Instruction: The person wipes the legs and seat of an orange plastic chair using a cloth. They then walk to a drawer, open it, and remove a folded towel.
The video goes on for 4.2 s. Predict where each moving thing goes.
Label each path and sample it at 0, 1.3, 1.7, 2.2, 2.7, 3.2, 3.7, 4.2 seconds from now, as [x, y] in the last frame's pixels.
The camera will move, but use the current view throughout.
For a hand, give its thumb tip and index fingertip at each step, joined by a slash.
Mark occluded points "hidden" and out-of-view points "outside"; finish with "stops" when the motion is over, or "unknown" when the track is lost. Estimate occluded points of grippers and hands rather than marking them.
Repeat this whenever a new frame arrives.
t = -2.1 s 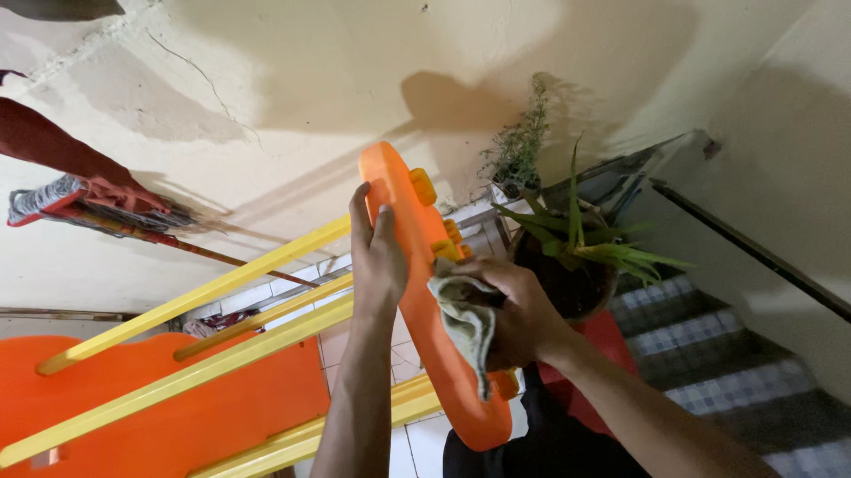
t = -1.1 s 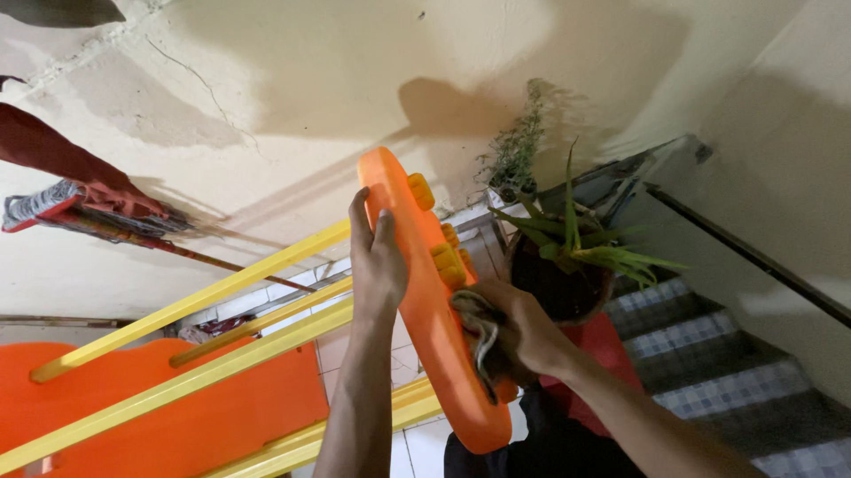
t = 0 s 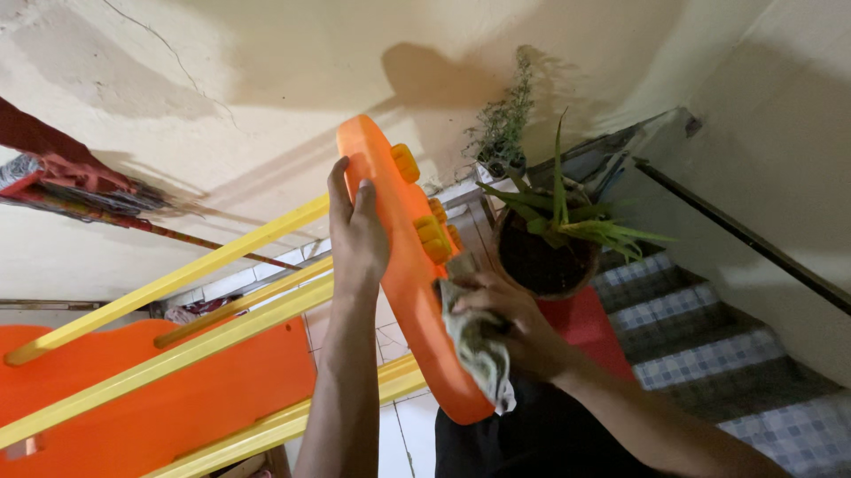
grey-green cleaning cloth: [479, 343] [474, 314] [484, 321] [481, 312] [478, 297] [476, 292] [474, 281] [466, 268]
right hand: [465, 345]/[463, 318] [464, 300]/[455, 280] [471, 311]/[457, 289] [465, 300]/[453, 284] [475, 301]/[462, 281] [466, 302]/[460, 281] [459, 277]/[452, 270] [456, 263]/[448, 254]

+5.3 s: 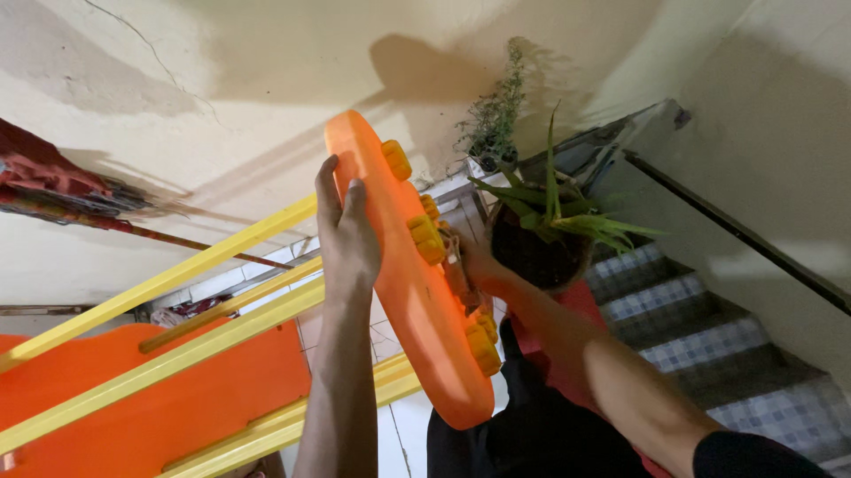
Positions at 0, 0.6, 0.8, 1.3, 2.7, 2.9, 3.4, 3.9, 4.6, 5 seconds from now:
grey-green cleaning cloth: [456, 267] [461, 276] [469, 295] [468, 296] [468, 299] [464, 284] [476, 306] [482, 316] [463, 283] [477, 297]
right hand: [442, 258]/[433, 248] [452, 258]/[443, 257] [451, 275]/[440, 277] [452, 277]/[441, 281] [455, 293]/[443, 290] [445, 276]/[438, 266] [459, 300]/[448, 291] [463, 302]/[456, 297] [451, 275]/[438, 255] [465, 291]/[445, 279]

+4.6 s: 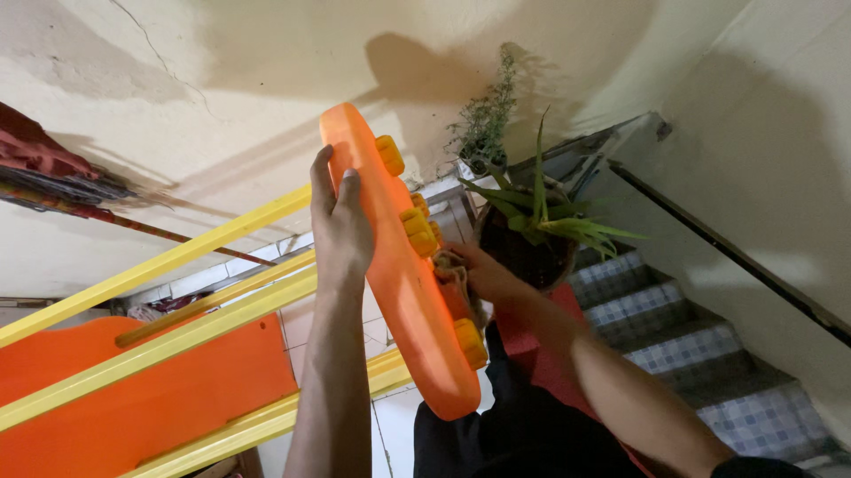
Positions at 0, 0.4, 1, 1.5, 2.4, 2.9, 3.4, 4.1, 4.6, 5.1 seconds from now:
grey-green cleaning cloth: [455, 284] [469, 297] [472, 299] [464, 292] [443, 283] [420, 254] [385, 218] [381, 191] [378, 176] [377, 163]
right hand: [443, 276]/[430, 256] [457, 291]/[438, 279] [445, 290]/[433, 281] [447, 293]/[430, 272] [434, 279]/[431, 260] [408, 244]/[399, 218] [383, 202]/[368, 176] [381, 171]/[373, 152] [374, 156]/[373, 155] [365, 141]/[366, 140]

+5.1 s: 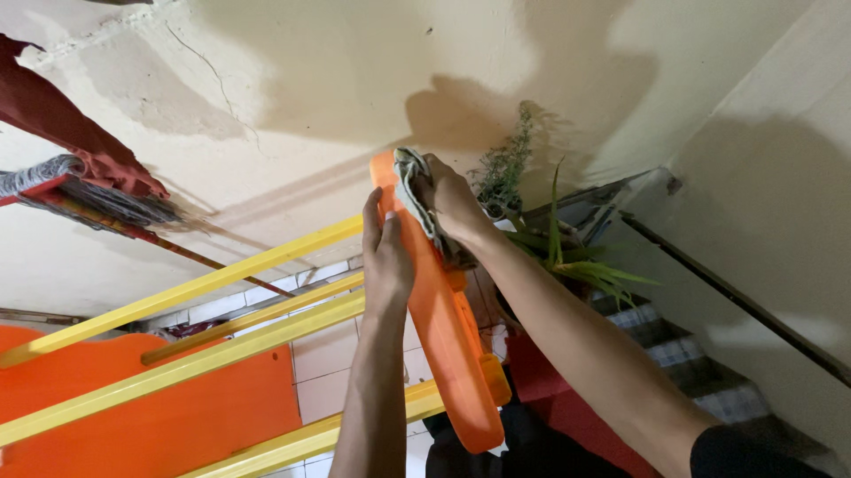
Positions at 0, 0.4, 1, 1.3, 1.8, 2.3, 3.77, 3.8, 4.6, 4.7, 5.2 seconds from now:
grey-green cleaning cloth: [419, 199] [419, 211] [416, 187] [429, 205] [435, 200] [424, 182] [499, 375] [498, 380] [477, 304] [474, 298] [474, 318]
right hand: [411, 180]/[412, 179] [419, 194]/[419, 192] [410, 171]/[410, 175] [413, 195]/[411, 178] [419, 191]/[410, 177] [412, 174]/[410, 168] [484, 329]/[478, 337] [482, 326]/[476, 334] [464, 301]/[463, 273] [459, 295]/[457, 269] [474, 306]/[477, 279]

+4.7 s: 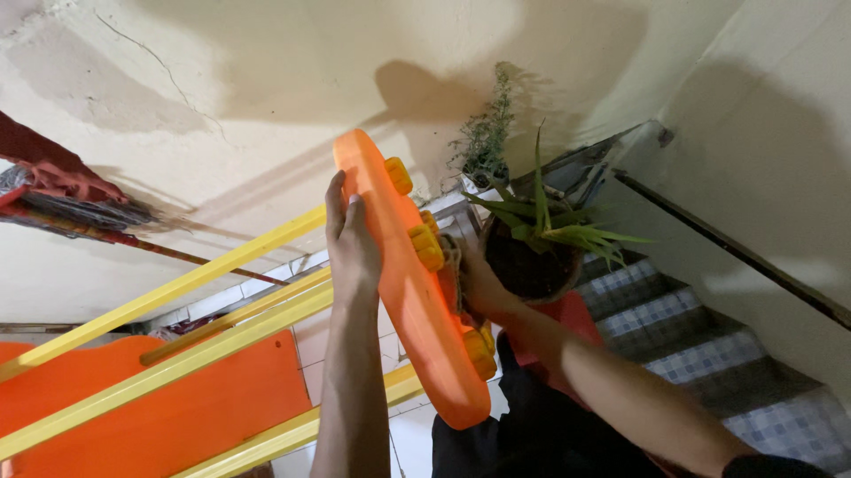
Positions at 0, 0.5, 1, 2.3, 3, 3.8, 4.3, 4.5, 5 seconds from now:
grey-green cleaning cloth: [453, 272] [456, 292] [456, 290] [451, 261] [448, 258] [457, 284] [442, 248] [460, 293] [462, 302]
right hand: [438, 270]/[434, 243] [456, 279]/[458, 252] [446, 283]/[441, 272] [439, 256]/[432, 234] [441, 229]/[426, 228] [455, 261]/[437, 273] [437, 220]/[415, 227] [447, 276]/[436, 261] [450, 286]/[439, 284]

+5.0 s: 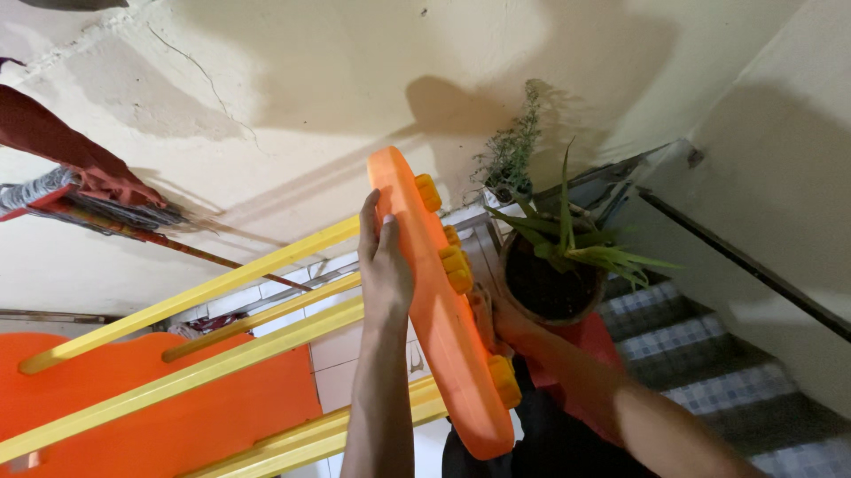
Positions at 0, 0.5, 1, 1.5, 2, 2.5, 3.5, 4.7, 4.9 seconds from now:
grey-green cleaning cloth: [484, 316] [482, 306] [485, 307] [479, 306] [477, 298] [478, 294] [553, 282] outside outside
left hand: [388, 219]/[379, 191] [390, 213]/[383, 183] [390, 213]/[382, 186] [390, 213]/[382, 186] [390, 212]/[381, 183] [390, 211]/[382, 183] [390, 238]/[377, 204] outside outside
right hand: [472, 299]/[461, 297] [474, 287]/[466, 285] [474, 298]/[469, 294] [470, 296]/[464, 285] [468, 284]/[457, 266] [470, 284]/[461, 268] [569, 261]/[548, 249] outside outside

